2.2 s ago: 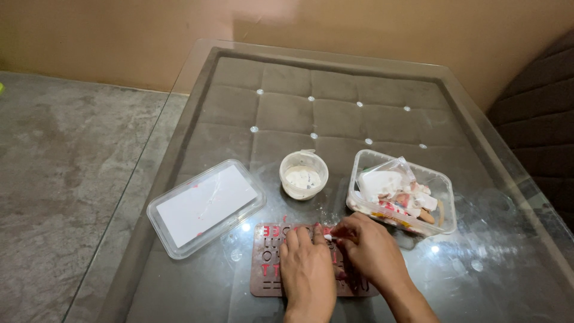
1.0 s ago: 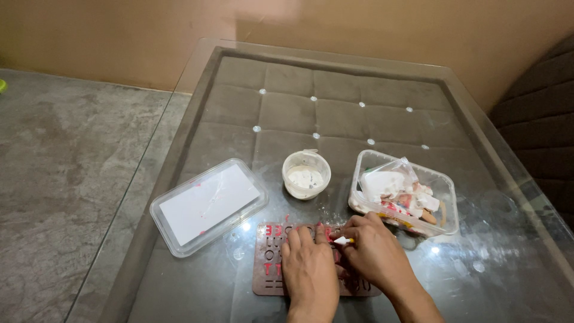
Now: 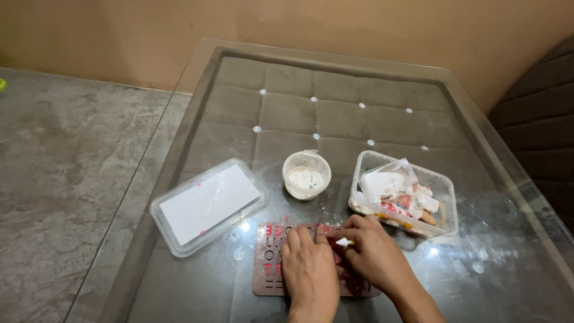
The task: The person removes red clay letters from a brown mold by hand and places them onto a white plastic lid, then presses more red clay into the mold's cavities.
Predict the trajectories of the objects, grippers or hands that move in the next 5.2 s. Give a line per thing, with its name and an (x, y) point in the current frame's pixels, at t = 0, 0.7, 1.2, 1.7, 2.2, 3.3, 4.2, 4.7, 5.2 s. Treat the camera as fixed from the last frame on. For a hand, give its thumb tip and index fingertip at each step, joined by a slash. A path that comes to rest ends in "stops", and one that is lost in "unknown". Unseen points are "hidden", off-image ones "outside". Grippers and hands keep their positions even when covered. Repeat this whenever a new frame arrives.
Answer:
yellow sculpting tool with white tip: (361, 241) (366, 237) (364, 237) (364, 236) (367, 229) (361, 236) (378, 232) (382, 243) (374, 235)
small lump of red clay: (331, 232) (334, 234) (332, 234) (336, 233) (337, 229) (333, 232) (350, 220) (358, 230) (349, 225)
left hand: (323, 246)/(317, 228) (321, 245)/(316, 231) (322, 246)/(317, 231) (322, 246)/(317, 233) (322, 244)/(316, 234) (327, 254)/(318, 234) (332, 265)/(325, 236) (326, 226)/(320, 214) (324, 220)/(331, 227)
right hand: (348, 252)/(330, 234) (346, 242)/(339, 230) (340, 240)/(339, 228) (339, 237)/(348, 226) (341, 225)/(347, 223) (337, 235)/(343, 225) (351, 221)/(346, 215) (361, 233)/(350, 226) (353, 223)/(346, 219)

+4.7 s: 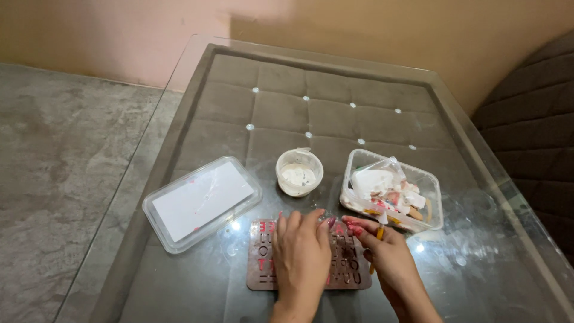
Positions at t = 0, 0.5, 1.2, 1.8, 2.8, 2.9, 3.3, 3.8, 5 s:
yellow sculpting tool with white tip: (378, 240) (369, 233) (363, 234) (359, 235) (375, 229) (376, 230) (359, 234) (361, 246) (362, 236)
small lump of red clay: (354, 228) (345, 224) (332, 224) (333, 225) (344, 220) (348, 224) (336, 228) hidden (335, 232)
left hand: (324, 223)/(318, 212) (321, 218)/(328, 226) (320, 228)/(331, 233) (322, 222)/(328, 231) (322, 221)/(331, 228) (319, 227)/(318, 223) (319, 238)/(316, 221) (326, 250)/(325, 226) (337, 256)/(325, 220)
right hand: (357, 231)/(346, 224) (349, 222)/(342, 217) (341, 228)/(334, 218) (341, 231)/(332, 223) (350, 221)/(346, 216) (357, 224)/(351, 217) (339, 228)/(347, 222) (344, 241)/(340, 227) (346, 236)/(348, 232)

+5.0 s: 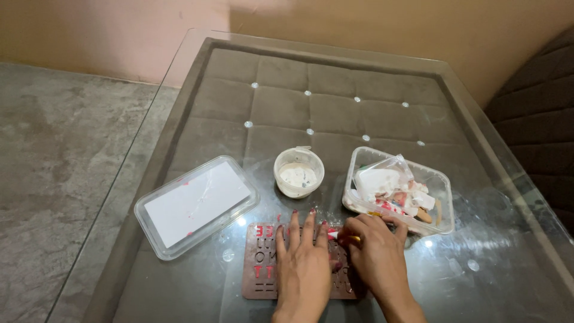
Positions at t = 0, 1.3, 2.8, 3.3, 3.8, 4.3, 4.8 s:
yellow sculpting tool with white tip: (361, 240) (364, 227) (365, 227) (364, 227) (365, 229) (365, 234) (365, 227)
right hand: (344, 240)/(346, 235) (341, 228)/(341, 223) (341, 234)/(344, 230) (342, 234)/(344, 227) (342, 235)/(345, 228) (343, 242)/(344, 235) (343, 230)/(345, 225)

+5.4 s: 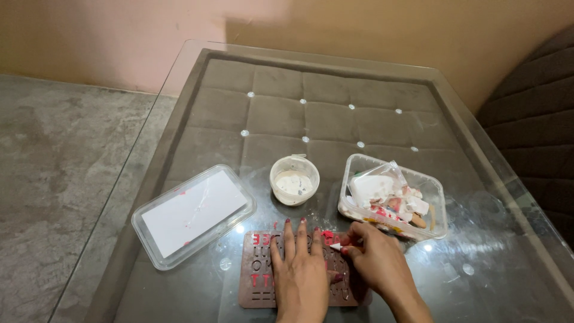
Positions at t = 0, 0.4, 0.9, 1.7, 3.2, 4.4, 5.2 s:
yellow sculpting tool with white tip: (362, 247) (364, 241) (366, 239) (360, 235) (373, 240) (376, 244) (379, 263)
small lump of red clay: (327, 236) (327, 236) (327, 236) (333, 233) (329, 231) hidden (380, 241)
left hand: (336, 274)/(314, 228) (333, 273)/(315, 229) (333, 273)/(315, 230) (338, 266)/(309, 218) (322, 229)/(329, 234) (258, 245)/(236, 233) (265, 257)/(258, 251)
right hand: (347, 249)/(351, 240) (347, 247)/(349, 237) (346, 241)/(347, 235) (344, 233)/(346, 227) (338, 239)/(331, 229) (359, 239)/(369, 230) (278, 250)/(275, 223)

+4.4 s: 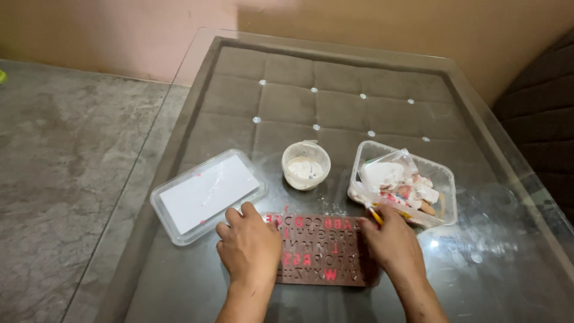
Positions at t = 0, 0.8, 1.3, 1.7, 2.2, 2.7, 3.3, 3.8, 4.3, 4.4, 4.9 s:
brown silicone alphabet mold: (316, 249) (319, 248) (320, 252) (321, 252) (321, 251) (322, 244) (320, 248) (322, 247) (325, 249) (325, 248) (332, 246)
yellow sculpting tool with white tip: (382, 225) (383, 245) stops
left hand: (269, 225)/(247, 214) (274, 237)/(268, 232) (278, 227)/(277, 220) (275, 219)/(275, 221) (274, 216)/(274, 212) (268, 224)/(269, 218) (274, 216)/(271, 215) (278, 215)/(276, 213) (276, 216)/(279, 209) (274, 220)/(279, 212) (274, 224)/(263, 215)
right hand: (365, 223)/(375, 215) (287, 230)/(284, 205) (287, 227)/(287, 205) (285, 229)/(287, 204) (280, 227)/(288, 204) (279, 230)/(285, 206) (282, 231)/(291, 207) (282, 227)/(292, 205) (282, 228)/(293, 205) (282, 227)/(292, 207) (284, 231)/(294, 202)

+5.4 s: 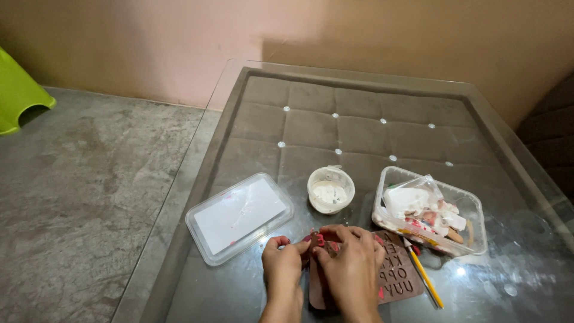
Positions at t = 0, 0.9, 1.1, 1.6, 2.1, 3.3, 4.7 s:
brown silicone alphabet mold: (363, 268) (355, 268) (357, 268) (357, 266) (357, 268) (351, 267) (352, 268)
left hand: (305, 243)/(291, 240) (299, 239)/(296, 238) (298, 243)/(297, 243) (304, 239)/(308, 235) (301, 241)/(306, 240) (306, 247)/(291, 236) (296, 240)/(296, 249)
right hand: (316, 251)/(324, 227) (324, 249)/(323, 235) (317, 256)/(319, 237) (313, 248)/(321, 232) (310, 254)/(320, 233) (318, 253)/(316, 238) (314, 250)/(310, 233)

